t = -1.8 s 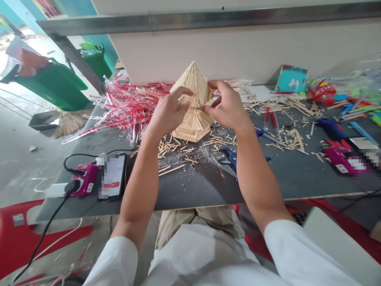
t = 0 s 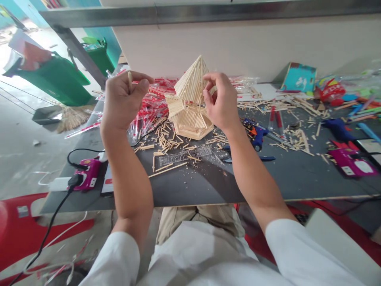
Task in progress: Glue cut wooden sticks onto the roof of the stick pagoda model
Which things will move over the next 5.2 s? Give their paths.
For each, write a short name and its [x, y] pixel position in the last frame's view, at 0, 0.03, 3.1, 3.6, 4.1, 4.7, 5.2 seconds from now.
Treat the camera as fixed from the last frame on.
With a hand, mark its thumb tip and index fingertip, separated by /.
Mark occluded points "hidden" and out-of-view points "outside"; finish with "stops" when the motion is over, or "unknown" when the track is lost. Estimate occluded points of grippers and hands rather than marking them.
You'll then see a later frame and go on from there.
thin wooden stick: [130, 80] [130, 81] hidden hidden hidden hidden [180, 131]
left hand: [149, 83]/[153, 84] [149, 83]/[152, 84] [162, 120]/[158, 131] [183, 144]/[178, 154] [196, 148]/[189, 157] [188, 142]/[190, 144] [190, 140]/[190, 141]
right hand: [202, 91]/[200, 77] [201, 91]/[200, 76] [223, 136]/[228, 137] [226, 140]/[223, 142] [221, 146]/[216, 144] [214, 139]/[212, 139] [218, 124]/[221, 117]

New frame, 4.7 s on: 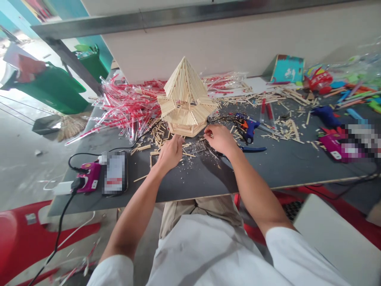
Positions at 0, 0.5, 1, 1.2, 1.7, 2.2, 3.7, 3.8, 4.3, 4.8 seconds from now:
wooden stick pagoda model: [186, 101] [186, 101] [186, 101] [186, 101] [179, 107] stops
thin wooden stick: hidden [172, 130] [174, 132] [173, 132] [158, 126] [171, 120] [178, 112] stops
left hand: [181, 140]/[184, 142] [182, 138]/[183, 138] [180, 133]/[182, 137] [178, 131]/[181, 135] [163, 126]/[167, 128] [172, 122]/[173, 122] [184, 116]/[184, 125] [183, 116]/[183, 125] [182, 116]/[184, 125] [181, 113]/[187, 121]
right hand: [206, 135]/[205, 135] [209, 121]/[211, 113] [210, 120]/[211, 107] [209, 122]/[209, 110] [201, 129]/[198, 126] [203, 124]/[201, 121] [174, 104]/[179, 72] stops

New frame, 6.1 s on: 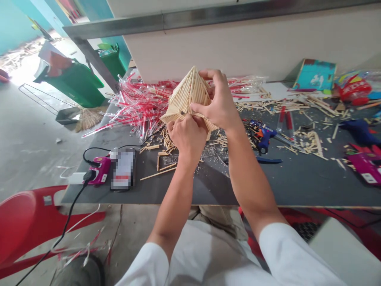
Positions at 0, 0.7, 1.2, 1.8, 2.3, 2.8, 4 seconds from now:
blue cutting pliers: [264, 160] [264, 160] [264, 160] [264, 160] [264, 160] [264, 160] [225, 167]
left hand: [194, 117]/[196, 124] [193, 117]/[196, 127] [208, 153]/[205, 159] [208, 156]/[206, 159] [207, 157]/[206, 157] [204, 155]/[207, 156] [201, 158]/[206, 153]
right hand: [194, 106]/[198, 75] [203, 94]/[210, 77] [210, 150]/[210, 149] [210, 152]/[213, 155] [209, 153]/[214, 156] [220, 153]/[219, 154] [231, 172]/[225, 178]

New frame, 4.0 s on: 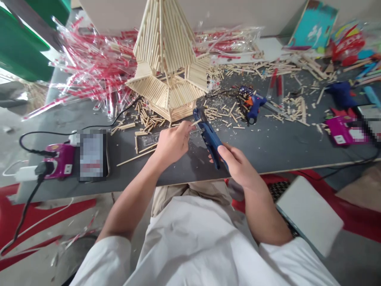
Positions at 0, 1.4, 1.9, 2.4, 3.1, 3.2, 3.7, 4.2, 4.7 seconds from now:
blue cutting pliers: [211, 141] [202, 140] [202, 140] [201, 136] [207, 163] [207, 163] [210, 168] [244, 141] [241, 140]
left hand: [185, 134]/[191, 128] [188, 130]/[189, 134] [189, 130]/[189, 134] [187, 130]/[189, 133] [190, 164]/[191, 163] [190, 166]/[191, 164] [189, 170]/[190, 170] [191, 158]/[197, 150] [209, 110]/[218, 105]
right hand: [218, 146]/[211, 154] [211, 152]/[205, 154] [210, 153]/[203, 148] [207, 151]/[205, 158] [216, 168]/[231, 186] [217, 170]/[232, 187] [221, 174]/[234, 189] [248, 155]/[253, 163] [241, 152]/[257, 136]

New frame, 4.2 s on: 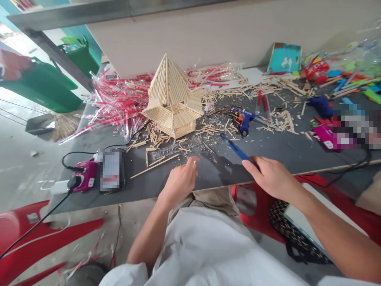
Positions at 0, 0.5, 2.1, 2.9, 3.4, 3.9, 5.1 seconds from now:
wooden stick pagoda model: [171, 100] [171, 100] [171, 100] [180, 97] stops
blue hot glue gun with orange trigger: [245, 120] [245, 120] [245, 120] [245, 120] [244, 117] [260, 92] [224, 103]
left hand: [195, 167]/[199, 161] [207, 128]/[214, 123] [195, 151]/[191, 144] [193, 145]/[189, 142] [189, 143]/[187, 143] [187, 140]/[186, 142] [187, 139]/[184, 140]
right hand: [243, 163]/[250, 171] [239, 161]/[251, 146] [188, 134]/[185, 124] [204, 110]/[203, 106] [238, 119]/[253, 114] [250, 104]/[252, 105] [212, 112]/[220, 107]

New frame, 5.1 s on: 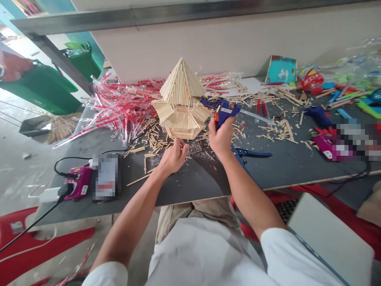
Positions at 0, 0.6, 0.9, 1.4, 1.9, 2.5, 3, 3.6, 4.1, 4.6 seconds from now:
blue hot glue gun with orange trigger: [225, 110] [224, 110] [225, 110] [225, 109] [226, 110] [227, 109] [228, 109] [230, 109] stops
right hand: [213, 119]/[220, 114] [212, 119]/[219, 114] [213, 120]/[220, 113] [215, 120]/[222, 113] [215, 120]/[221, 117] [216, 120]/[223, 115] [218, 120]/[223, 117] [220, 120]/[224, 115] [221, 121]/[225, 115] [223, 120]/[227, 115]

